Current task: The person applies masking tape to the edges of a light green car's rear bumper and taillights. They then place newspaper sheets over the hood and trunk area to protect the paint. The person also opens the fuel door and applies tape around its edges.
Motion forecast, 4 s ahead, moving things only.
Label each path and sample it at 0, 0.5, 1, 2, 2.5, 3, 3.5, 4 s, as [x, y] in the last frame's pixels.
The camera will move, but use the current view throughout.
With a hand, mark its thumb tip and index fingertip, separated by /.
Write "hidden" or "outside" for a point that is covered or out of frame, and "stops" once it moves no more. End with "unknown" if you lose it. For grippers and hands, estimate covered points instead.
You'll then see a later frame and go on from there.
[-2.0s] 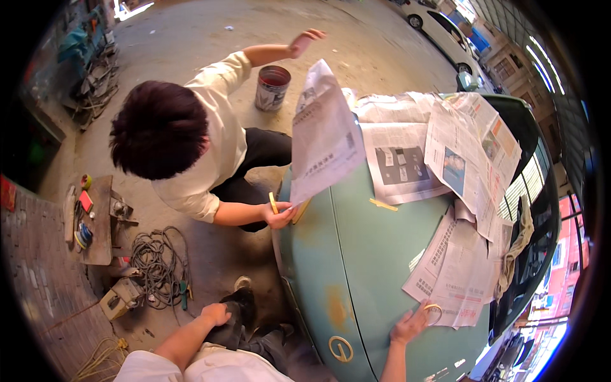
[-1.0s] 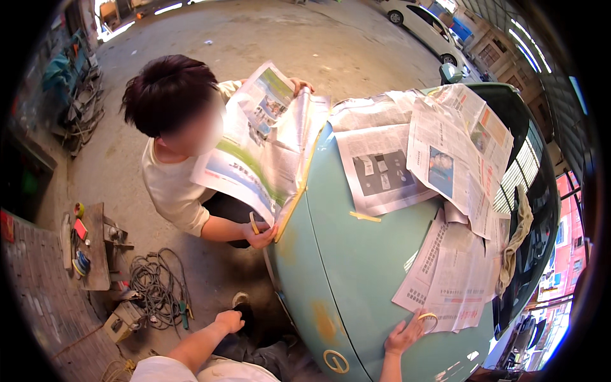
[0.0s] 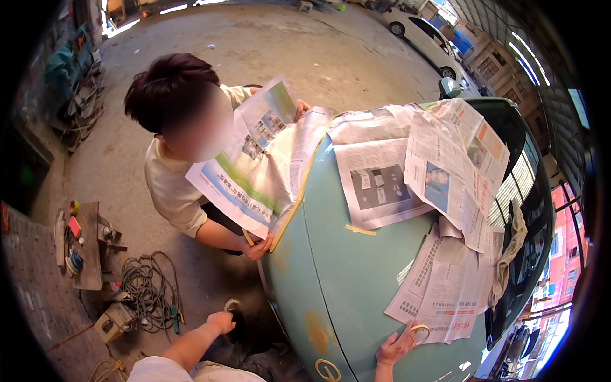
left hand: [235, 323]/[229, 320] [232, 320]/[225, 317] [234, 323]/[228, 320] [338, 300]/[343, 272] [338, 304]/[341, 273] [340, 304]/[343, 272] [343, 304]/[346, 273] [338, 304]/[342, 273]

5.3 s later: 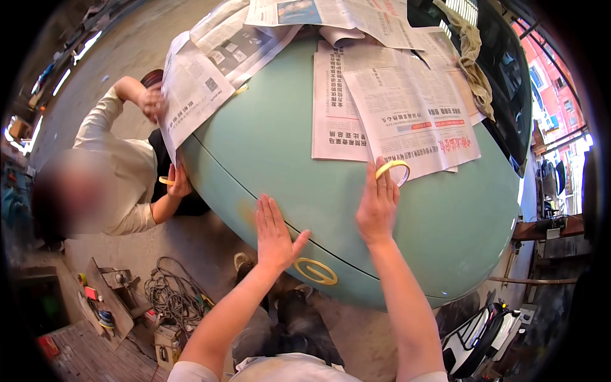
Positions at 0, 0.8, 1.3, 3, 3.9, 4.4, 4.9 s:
yellow masking tape roll: [392, 174] [463, 219] [465, 218] [455, 220] stops
left hand: [307, 232]/[270, 199] [311, 230]/[268, 211] [373, 278]/[339, 255] [367, 252]/[350, 218] [344, 257]/[312, 237] [316, 241]/[282, 226] [361, 275]/[327, 254]
right hand: [368, 190]/[374, 162] [441, 224]/[453, 206] [442, 223]/[454, 203] [430, 227]/[445, 208] [427, 224]/[443, 206] unknown

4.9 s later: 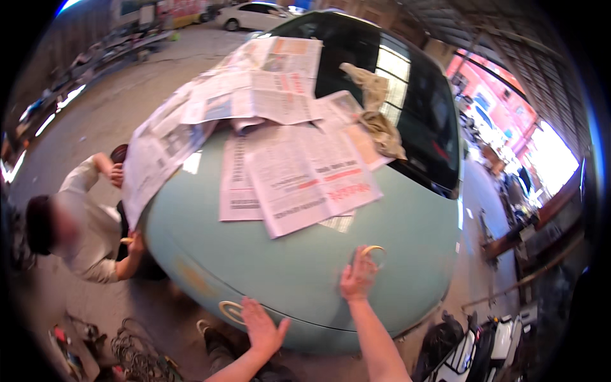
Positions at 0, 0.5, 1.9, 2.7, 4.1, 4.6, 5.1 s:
yellow masking tape roll: [373, 258] [377, 256] [381, 260] hidden hidden [431, 288] [441, 211]
left hand: [288, 320]/[252, 302] [273, 314]/[240, 295] outside [160, 344]/[157, 336] [442, 249]/[444, 232] [444, 218]/[446, 199] [448, 217]/[446, 199]
right hand: [347, 268]/[361, 247] [352, 267]/[365, 248] [359, 266]/[367, 250] outside [406, 373]/[406, 371] [428, 286]/[425, 284] [439, 213]/[438, 205]

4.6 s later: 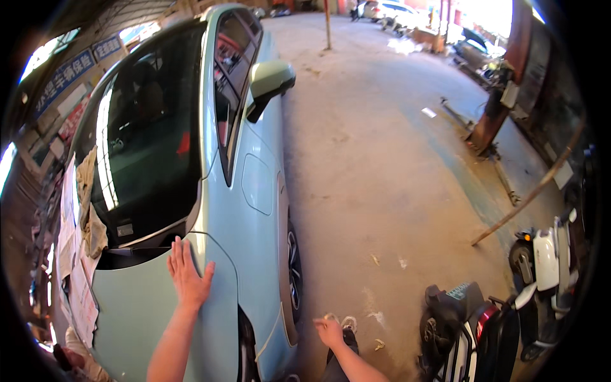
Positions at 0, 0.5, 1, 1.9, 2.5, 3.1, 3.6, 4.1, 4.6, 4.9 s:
yellow masking tape roll: [330, 322] [278, 207] [268, 214] [280, 167] [273, 183] [271, 188] [295, 157] [326, 205] stops
light green fuel door: [257, 183] [257, 183] [257, 183] [257, 183] [254, 184] [255, 183] [272, 181] [283, 207] [283, 212] [282, 214]
left hand: [210, 265]/[184, 241] [203, 270]/[177, 246] [201, 270]/[174, 250] [200, 275]/[168, 256] [200, 274]/[169, 254] [202, 273]/[176, 251] [205, 272]/[179, 252] [203, 274]/[175, 255] stops
right hand: [319, 324]/[315, 321] [270, 216]/[263, 203] [259, 228]/[254, 209] [259, 164]/[272, 157] [259, 193]/[261, 178] [262, 200]/[256, 183] [286, 172]/[285, 164] [309, 224]/[308, 211] [312, 225]/[309, 213] [321, 223]/[311, 216]

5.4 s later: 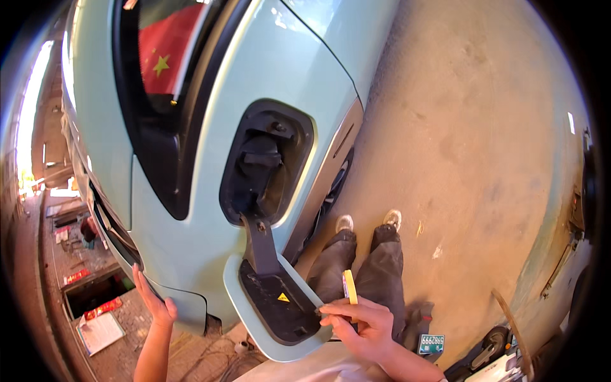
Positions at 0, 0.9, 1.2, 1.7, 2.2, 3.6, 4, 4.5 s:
yellow masking tape roll: [349, 288] [319, 275] [307, 275] [292, 271] [292, 271] [346, 273] [337, 283] [343, 295]
light green fuel door: [277, 306] [277, 306] [276, 306] [274, 307] [277, 305] [297, 279] [282, 297] [278, 298]
right hand: [334, 318]/[326, 308] [319, 312]/[315, 308] [315, 307]/[307, 306] [301, 304]/[292, 299] [310, 297]/[300, 299] [327, 273]/[327, 271] [314, 290]/[323, 288] [310, 297]/[314, 296]

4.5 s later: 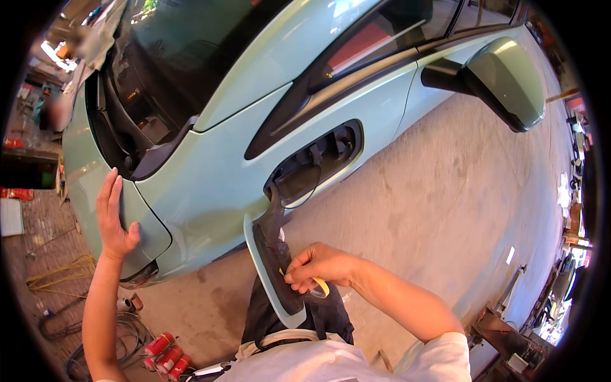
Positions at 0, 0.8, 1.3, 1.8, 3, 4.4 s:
yellow masking tape roll: [318, 286] [301, 258] hidden hidden [106, 269] hidden
light green fuel door: [274, 269] [261, 272] [261, 272] hidden hidden hidden
left hand: [138, 220]/[117, 176] [140, 231]/[119, 187] [163, 213]/[133, 179] [222, 330]/[224, 326] [160, 332]/[164, 332] [77, 231]/[79, 233]
right hand: [289, 279]/[288, 280] [299, 256]/[307, 263] [341, 295]/[337, 296] [242, 328]/[249, 322] [107, 275]/[111, 272] [77, 205]/[79, 204]

